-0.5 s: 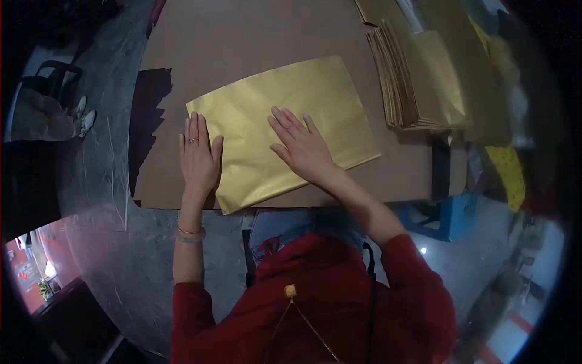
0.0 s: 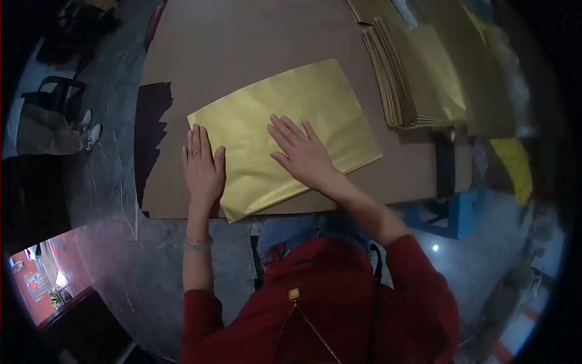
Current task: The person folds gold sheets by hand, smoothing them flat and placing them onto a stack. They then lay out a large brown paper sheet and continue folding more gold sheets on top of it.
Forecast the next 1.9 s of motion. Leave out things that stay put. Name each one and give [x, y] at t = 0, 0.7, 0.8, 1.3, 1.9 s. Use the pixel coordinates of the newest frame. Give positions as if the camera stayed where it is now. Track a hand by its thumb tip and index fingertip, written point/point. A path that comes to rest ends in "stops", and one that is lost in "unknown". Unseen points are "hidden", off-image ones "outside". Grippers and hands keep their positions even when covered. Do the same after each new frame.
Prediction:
right hand: [274, 156]/[271, 126] [275, 156]/[272, 127] [275, 156]/[272, 127] [236, 155]/[236, 125] [269, 151]/[272, 122]

